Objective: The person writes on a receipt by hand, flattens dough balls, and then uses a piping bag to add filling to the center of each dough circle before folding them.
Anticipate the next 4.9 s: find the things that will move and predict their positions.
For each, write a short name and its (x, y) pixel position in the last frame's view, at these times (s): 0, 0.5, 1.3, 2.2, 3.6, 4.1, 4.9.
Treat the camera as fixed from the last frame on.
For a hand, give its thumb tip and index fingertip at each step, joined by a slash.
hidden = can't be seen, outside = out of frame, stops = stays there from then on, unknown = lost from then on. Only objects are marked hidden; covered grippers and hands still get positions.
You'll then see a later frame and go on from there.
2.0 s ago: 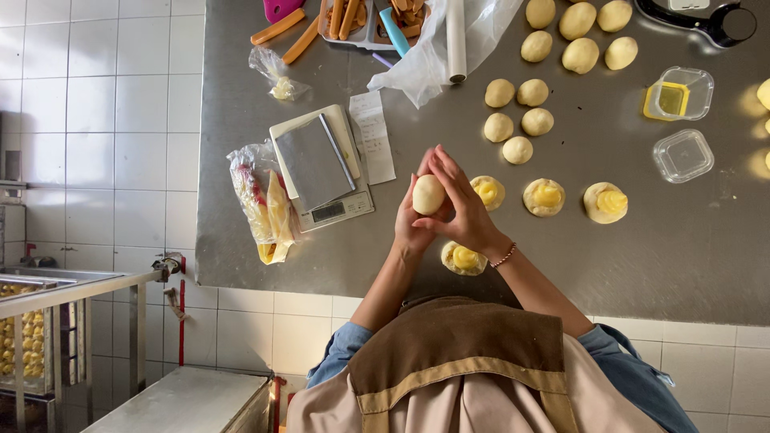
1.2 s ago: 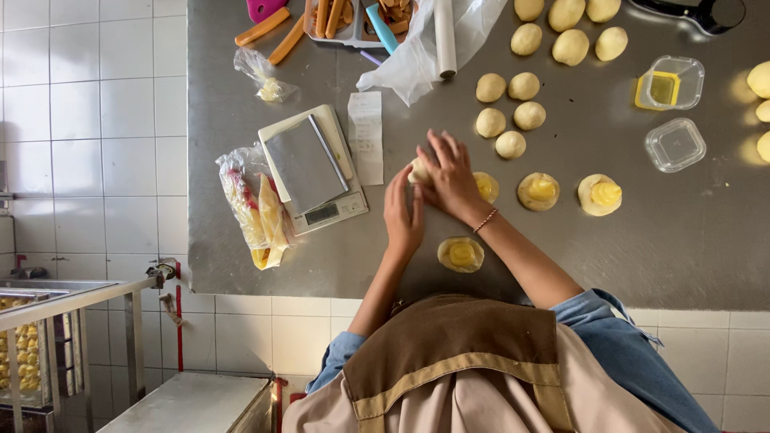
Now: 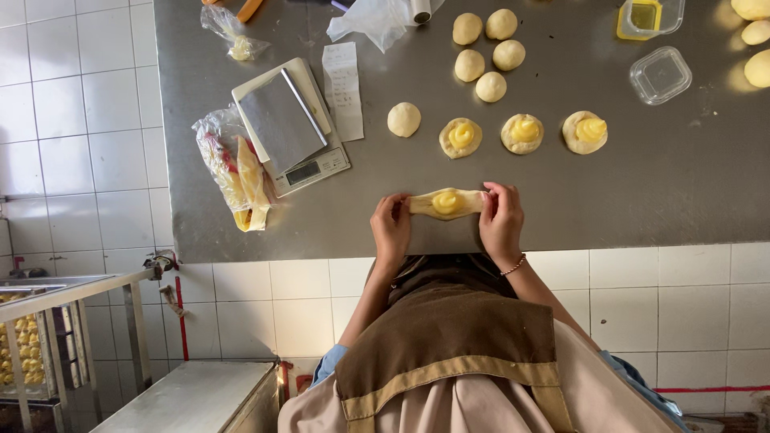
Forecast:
dough piece with yellow filling: (446, 203) (442, 201) (443, 214) (436, 229) (436, 219) (435, 197) (433, 200)
left hand: (406, 199)/(408, 195) (446, 218)/(444, 196) (438, 213)/(440, 203) (432, 248)/(435, 242) (424, 257)/(434, 244) (418, 226)/(430, 211) (412, 194)/(408, 184)
right hand: (484, 194)/(488, 187) (448, 219)/(457, 186) (434, 228)/(453, 229) (437, 254)/(438, 258) (435, 198)/(441, 197) (433, 186)/(437, 183) (437, 219)/(432, 206)

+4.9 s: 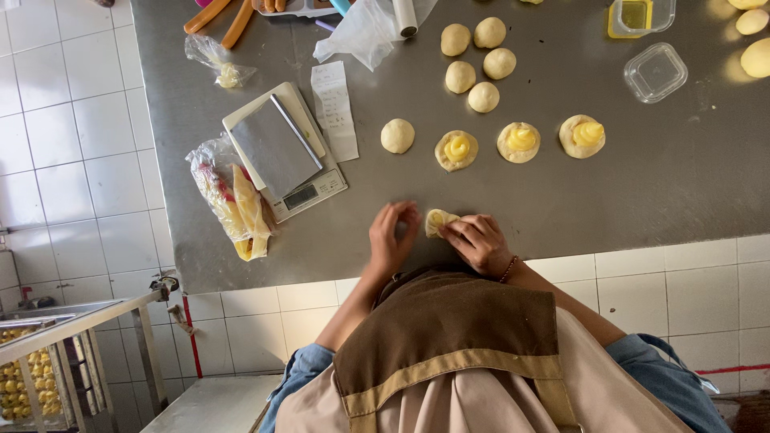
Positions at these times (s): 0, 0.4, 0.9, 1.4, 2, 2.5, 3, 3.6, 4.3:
left hand: (419, 217)/(414, 208) (431, 214)/(436, 208) (412, 197)/(411, 189) (433, 227)/(434, 214) (429, 236)/(435, 222) (428, 235)/(425, 216) (429, 230)/(427, 221) (430, 246)/(440, 232) (436, 230)/(447, 216)
right hand: (445, 240)/(440, 228) (448, 240)/(441, 229) (450, 240)/(444, 232) (434, 225)/(430, 209) (439, 227)/(433, 214) (439, 223)/(438, 209) (440, 229)/(433, 212) (459, 218)/(454, 211) (450, 211)/(455, 208)

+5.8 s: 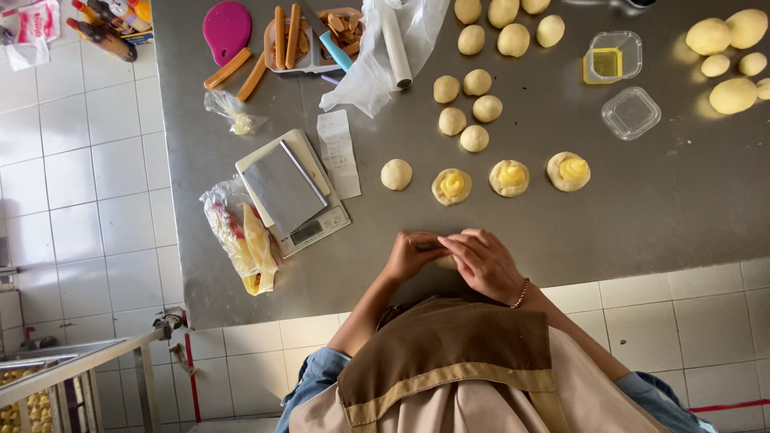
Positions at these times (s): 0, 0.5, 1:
dough piece with yellow filling: (445, 259) (439, 236) (426, 227)
left hand: (447, 249)/(449, 237) (429, 233)/(428, 225) (421, 234)/(419, 226)
right hand: (455, 255)/(443, 238) (472, 231)/(463, 228) (450, 208)/(445, 197)

